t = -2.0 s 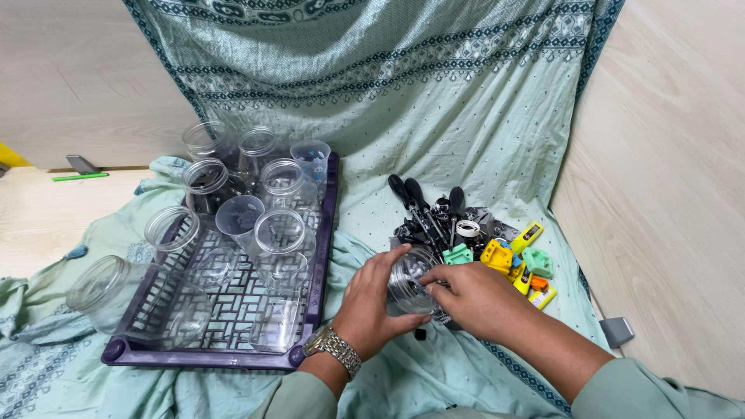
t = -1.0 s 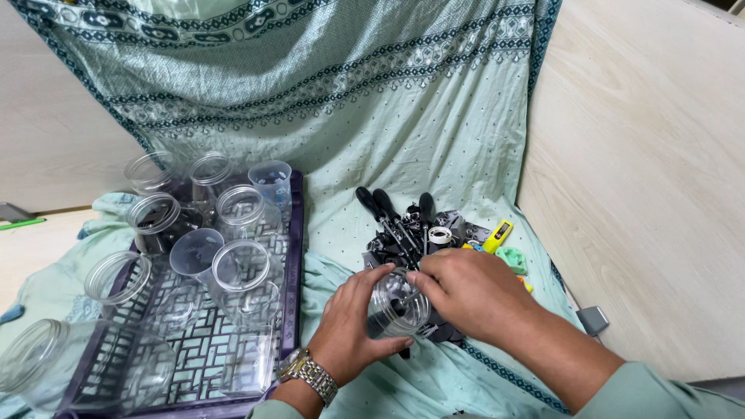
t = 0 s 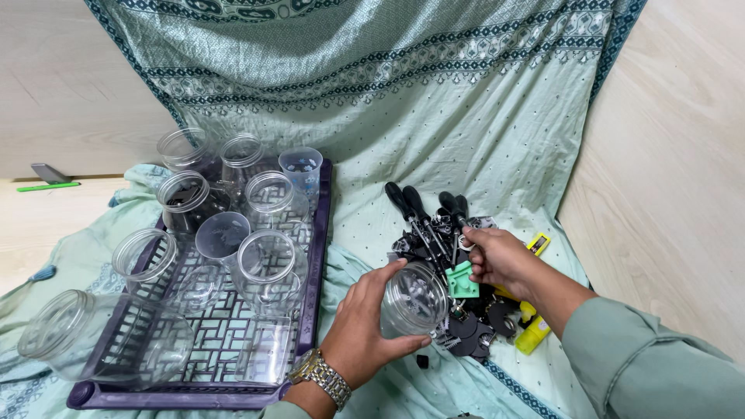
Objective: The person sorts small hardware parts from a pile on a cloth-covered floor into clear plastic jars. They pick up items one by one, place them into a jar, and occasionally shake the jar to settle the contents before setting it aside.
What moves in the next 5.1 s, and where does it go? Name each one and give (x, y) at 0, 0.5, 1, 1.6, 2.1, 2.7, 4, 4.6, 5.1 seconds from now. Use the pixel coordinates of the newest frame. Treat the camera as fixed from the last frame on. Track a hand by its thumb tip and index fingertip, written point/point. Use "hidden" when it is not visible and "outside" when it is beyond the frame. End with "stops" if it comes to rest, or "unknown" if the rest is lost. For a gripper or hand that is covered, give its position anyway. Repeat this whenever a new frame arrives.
wide clear plastic jar: (413, 300) (408, 298) (400, 301) (134, 312) (173, 308) (200, 315) stops
clear jar of black parts: (192, 203) (192, 203) (192, 203) (192, 203) (192, 203) (192, 203) (194, 205) (152, 149) (293, 139)
left hand: (425, 345)/(401, 260) (423, 341)/(393, 258) (425, 346)/(377, 260) (154, 317)/(59, 279) (195, 312)/(103, 294) (226, 305)/(146, 270) (219, 211)/(164, 185) (157, 137)/(93, 98) (312, 142)/(246, 77)
right hand: (467, 229)/(467, 246) (464, 272)/(464, 281) (459, 352)/(454, 347) (450, 377)/(452, 381) (452, 377)/(452, 381) (455, 377)/(457, 383) (464, 374)/(465, 382) stops

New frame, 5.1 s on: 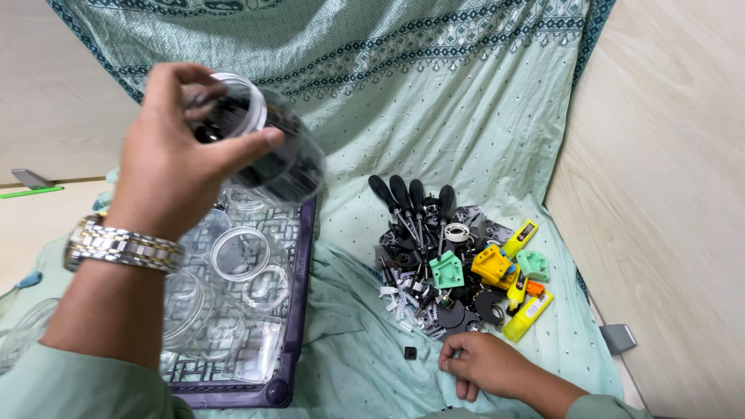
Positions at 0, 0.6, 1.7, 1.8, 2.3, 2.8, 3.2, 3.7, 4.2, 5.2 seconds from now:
clear jar of black parts: (261, 137) (368, 236) (395, 314) stops
slim black plastic latch: hidden hidden hidden hidden hidden hidden hidden (391, 280) (434, 220) (331, 216)
left hand: (277, 139)/(210, 78) (392, 253)/(351, 183) (416, 342)/(373, 254) (413, 334)/(382, 262) (416, 346)/(391, 277) (415, 345)/(387, 271) (414, 345)/(389, 274) (414, 341)/(386, 273) (415, 344)/(387, 274) (419, 336)/(386, 273)
right hand: (443, 365)/(445, 371) (456, 373)/(445, 367) (391, 314)/(384, 298) (386, 315)/(381, 300) (394, 332)/(381, 306) (398, 305)/(384, 286) (390, 317)/(386, 298) (394, 293)/(400, 270) (458, 231)/(461, 221) (402, 311)/(395, 298)

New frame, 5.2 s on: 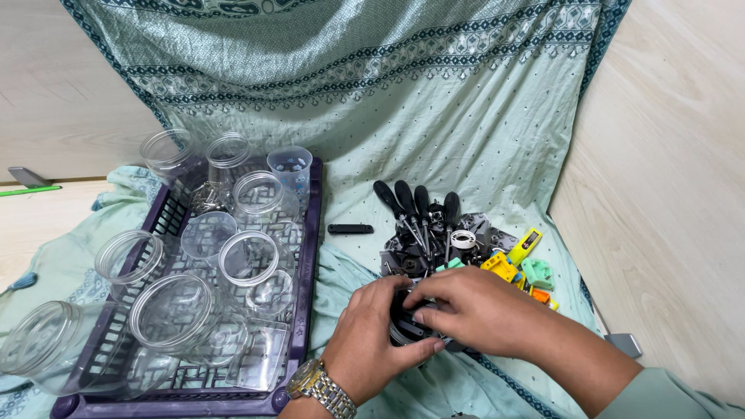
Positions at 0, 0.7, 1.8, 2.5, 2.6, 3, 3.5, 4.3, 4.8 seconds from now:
clear jar of black parts: (410, 317) (415, 319) (411, 316) (414, 316) (414, 317) (418, 320) (419, 320) (425, 320) (428, 322)
small black plastic piece: hidden (422, 313) (447, 257) (443, 242) stops
long black plastic bracket: hidden hidden hidden hidden hidden hidden hidden (447, 283) (435, 292)
left hand: (438, 346)/(403, 280) (445, 351)/(412, 285) (441, 349)/(400, 282) (441, 348)/(402, 282) (442, 348)/(404, 281) (448, 357)/(414, 282) (447, 356)/(424, 287) (450, 351)/(417, 283) (455, 352)/(426, 284)
right hand: (420, 319)/(412, 305) (418, 323)/(424, 299) (463, 255)/(451, 256) (429, 279)/(419, 271) (428, 297)/(424, 297) (425, 338)/(425, 315) (430, 321)/(432, 306) (464, 237)/(456, 259) (450, 284)/(433, 258)

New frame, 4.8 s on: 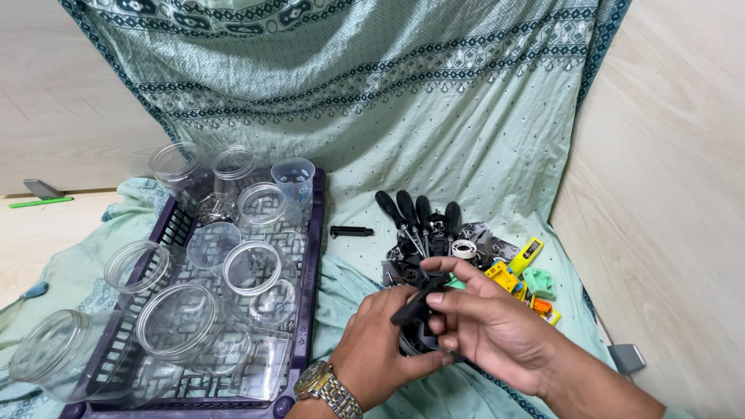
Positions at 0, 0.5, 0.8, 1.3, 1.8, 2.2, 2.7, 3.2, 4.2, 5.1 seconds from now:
clear jar of black parts: (419, 332) (441, 351) (444, 357) (421, 347) (413, 347) (420, 336) (430, 331) (435, 338) (419, 325) (423, 328)
long black plastic bracket: (419, 301) (435, 318) (466, 330) (507, 292) (477, 290) (433, 259) stops
black plastic bar: hidden hidden hidden hidden hidden hidden hidden hidden (441, 258) (465, 237)
left hand: (446, 361)/(417, 294) (468, 386)/(437, 301) (469, 394)/(438, 324) (449, 379)/(414, 309) (440, 375)/(402, 309) (448, 364)/(408, 301) (453, 355)/(423, 296) (458, 371)/(433, 304) (446, 352)/(405, 292) (450, 355)/(410, 294)
right hand: (438, 294)/(423, 268) (451, 312)/(427, 266) (461, 302)/(433, 278) (500, 292)/(473, 266) (485, 278)/(472, 269) (460, 253)/(444, 240) (436, 340)/(416, 324) (439, 360)/(430, 335) (472, 242)/(460, 245) (458, 270)/(444, 264)

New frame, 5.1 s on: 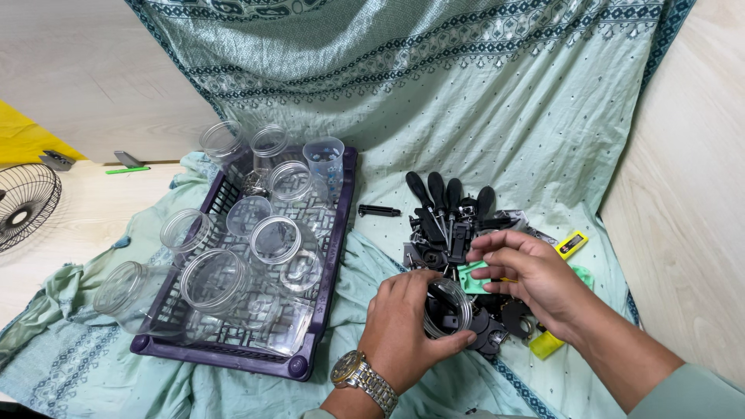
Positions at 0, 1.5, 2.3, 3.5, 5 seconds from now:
black plastic clip: hidden (451, 303) (467, 284) (505, 265) hidden
right hand: (491, 254)/(477, 246) (450, 301)/(460, 293) (483, 288)/(486, 287) (506, 246)/(495, 253) (452, 328)/(438, 308)

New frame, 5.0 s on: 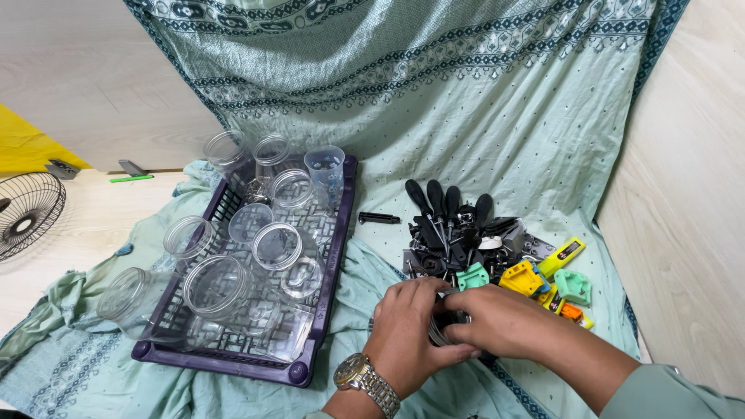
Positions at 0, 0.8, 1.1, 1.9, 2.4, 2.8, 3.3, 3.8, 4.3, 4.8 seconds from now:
clear jar of black parts: (445, 319) (449, 324) (447, 325) (449, 317) (450, 316) (449, 312) (446, 314) (447, 320) (455, 326) (463, 333)
flat black plastic bracket: hidden hidden hidden (471, 290) (495, 259) hidden hidden hidden hidden hidden
left hand: (471, 352)/(442, 283) (473, 363)/(455, 286) (472, 363)/(455, 284) (473, 350)/(443, 282) (476, 352)/(445, 285) (475, 349)/(445, 280) (475, 349)/(443, 278) (472, 356)/(451, 284) (480, 360)/(460, 285) (485, 366)/(467, 291)
right hand: (451, 335)/(437, 315) (460, 330)/(458, 320) (458, 325)/(461, 313) (487, 274)/(497, 269) (498, 256)/(512, 250) (478, 287)/(483, 277) (459, 327)/(444, 299) (468, 334)/(470, 322) (475, 340)/(471, 311) (482, 339)/(483, 314)

